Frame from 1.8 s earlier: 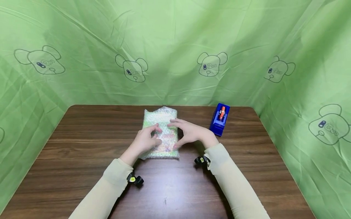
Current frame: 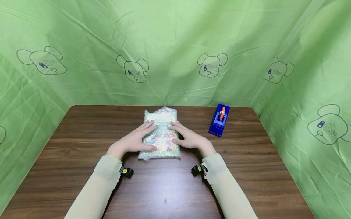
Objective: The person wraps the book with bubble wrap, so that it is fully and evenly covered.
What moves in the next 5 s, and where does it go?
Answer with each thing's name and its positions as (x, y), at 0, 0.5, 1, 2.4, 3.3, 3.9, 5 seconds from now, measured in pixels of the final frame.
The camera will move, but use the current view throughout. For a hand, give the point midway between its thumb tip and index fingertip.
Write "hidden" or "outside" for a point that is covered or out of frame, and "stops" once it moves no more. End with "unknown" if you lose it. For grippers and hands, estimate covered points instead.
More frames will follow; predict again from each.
right hand: (169, 135) (170, 134) (171, 134) (223, 117) (224, 123) (221, 124) (221, 123)

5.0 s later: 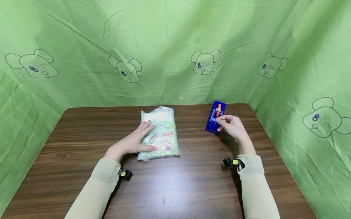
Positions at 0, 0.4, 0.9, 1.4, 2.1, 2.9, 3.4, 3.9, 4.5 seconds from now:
strip of clear tape: (216, 119) (216, 119) (217, 119) (217, 121) (215, 125) (215, 124) (215, 125) (215, 126) (214, 129)
right hand: (217, 120) (217, 120) (217, 121) (217, 124) (214, 130) (215, 130) (215, 130) (215, 131) (215, 135)

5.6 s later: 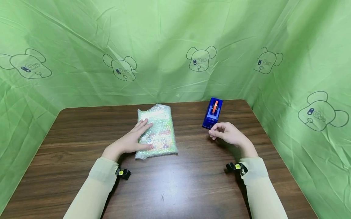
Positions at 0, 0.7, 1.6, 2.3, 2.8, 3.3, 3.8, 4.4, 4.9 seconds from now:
strip of clear tape: (210, 129) (208, 126) (201, 130) (197, 132) (184, 128) (170, 125) (159, 126) stops
right hand: (210, 134) (207, 132) (202, 133) (197, 134) (184, 131) (170, 127) (159, 128) stops

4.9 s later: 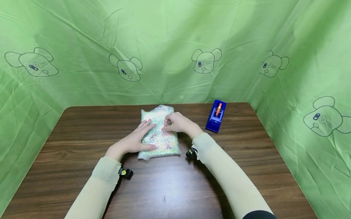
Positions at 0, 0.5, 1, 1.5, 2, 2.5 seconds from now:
right hand: (163, 129) (166, 126) (169, 122) (172, 123) (176, 125) unknown

